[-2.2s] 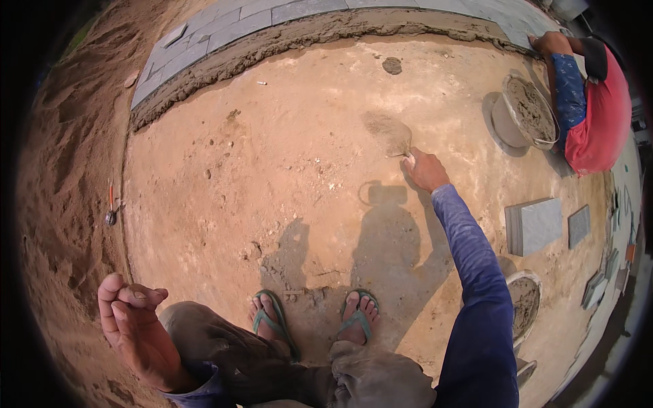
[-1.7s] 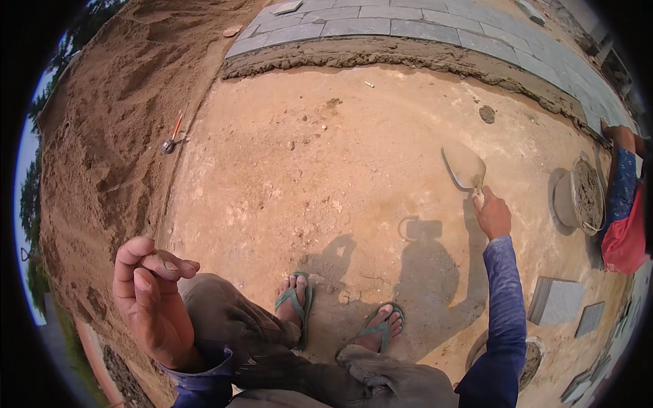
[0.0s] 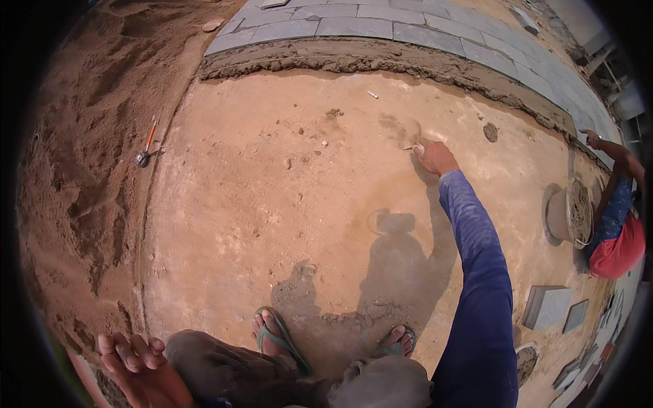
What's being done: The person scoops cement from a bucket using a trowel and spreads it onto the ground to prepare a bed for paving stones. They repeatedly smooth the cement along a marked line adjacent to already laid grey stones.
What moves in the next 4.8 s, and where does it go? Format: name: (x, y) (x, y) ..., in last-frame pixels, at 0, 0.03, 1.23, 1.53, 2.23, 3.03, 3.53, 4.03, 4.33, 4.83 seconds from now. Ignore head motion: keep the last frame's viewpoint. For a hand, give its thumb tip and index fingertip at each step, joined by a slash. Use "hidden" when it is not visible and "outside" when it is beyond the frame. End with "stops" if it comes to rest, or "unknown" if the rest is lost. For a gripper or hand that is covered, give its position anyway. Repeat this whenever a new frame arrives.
metal trowel: (406, 136) (398, 140) (390, 176) (357, 207) (392, 92) (322, 176) (341, 88) (249, 186) (246, 153) (300, 117)
left hand: (104, 377)/(107, 334) (105, 374)/(110, 332) (102, 347)/(113, 330) (133, 304)/(149, 286) (127, 326)/(140, 311) outside/(160, 371) outside/(169, 400) outside/(170, 399) outside outside
right hand: (417, 149)/(423, 148) (409, 156)/(414, 154) (407, 197)/(413, 193) (383, 237)/(395, 227) (403, 105)/(408, 105) (350, 199)/(350, 190) (349, 104)/(355, 100) (274, 186)/(276, 177) (266, 155)/(270, 147) (309, 142)/(313, 134)

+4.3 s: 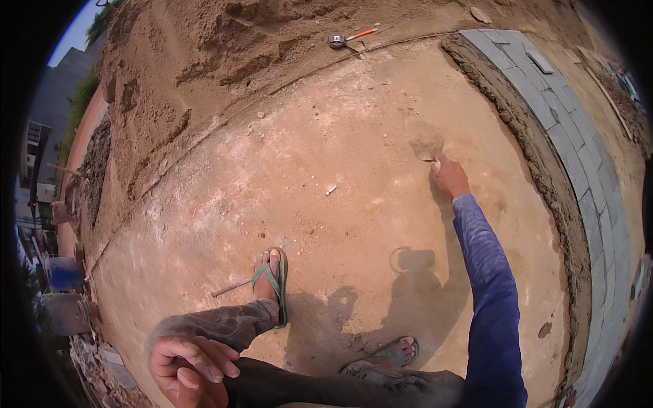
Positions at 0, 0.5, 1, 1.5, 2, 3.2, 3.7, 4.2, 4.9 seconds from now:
metal trowel: (428, 144) (491, 178) (469, 147) (334, 196) (390, 262) (377, 347) outside (379, 355) (440, 334)
left hand: (185, 375)/(196, 350) (176, 381)/(180, 344) outside/(184, 391) (258, 350)/(267, 339) (307, 376)/(325, 361) outside outside outside/(270, 402) (170, 379)/(168, 327)
right hand: (440, 165)/(446, 162) (477, 201)/(483, 198) (465, 165)/(469, 164) (361, 205)/(365, 198) (391, 274)/(400, 268) (355, 346)/(368, 345) outside (346, 377)/(357, 378) (416, 350)/(426, 350)

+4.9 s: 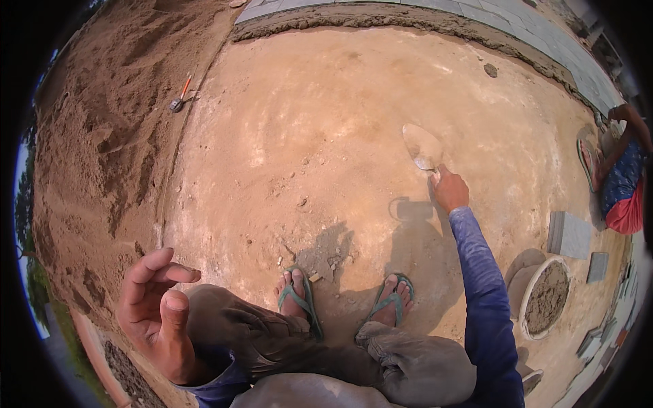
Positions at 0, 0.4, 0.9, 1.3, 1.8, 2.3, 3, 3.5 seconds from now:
metal trowel: (423, 150) (326, 187) (296, 202) (311, 126) (272, 115) (258, 196) (388, 203) (390, 231)
thin metal rod: (287, 345) (287, 345) (287, 345) (287, 345) (287, 345) (287, 345) (285, 324) (149, 243)
left hand: (174, 295)/(158, 248) (162, 361)/(142, 320) outside/(137, 378) (157, 392)/(145, 367) (153, 384)/(149, 365) (128, 376)/(128, 357) (271, 340)/(266, 338) (160, 279)/(161, 265)
right hand: (429, 178)/(436, 172) (357, 206)/(361, 195) (319, 212)/(320, 202) (321, 145)/(327, 138) (283, 124)/(292, 120) (280, 198)/(287, 188) (397, 227)/(408, 223) (388, 264)/(399, 257)

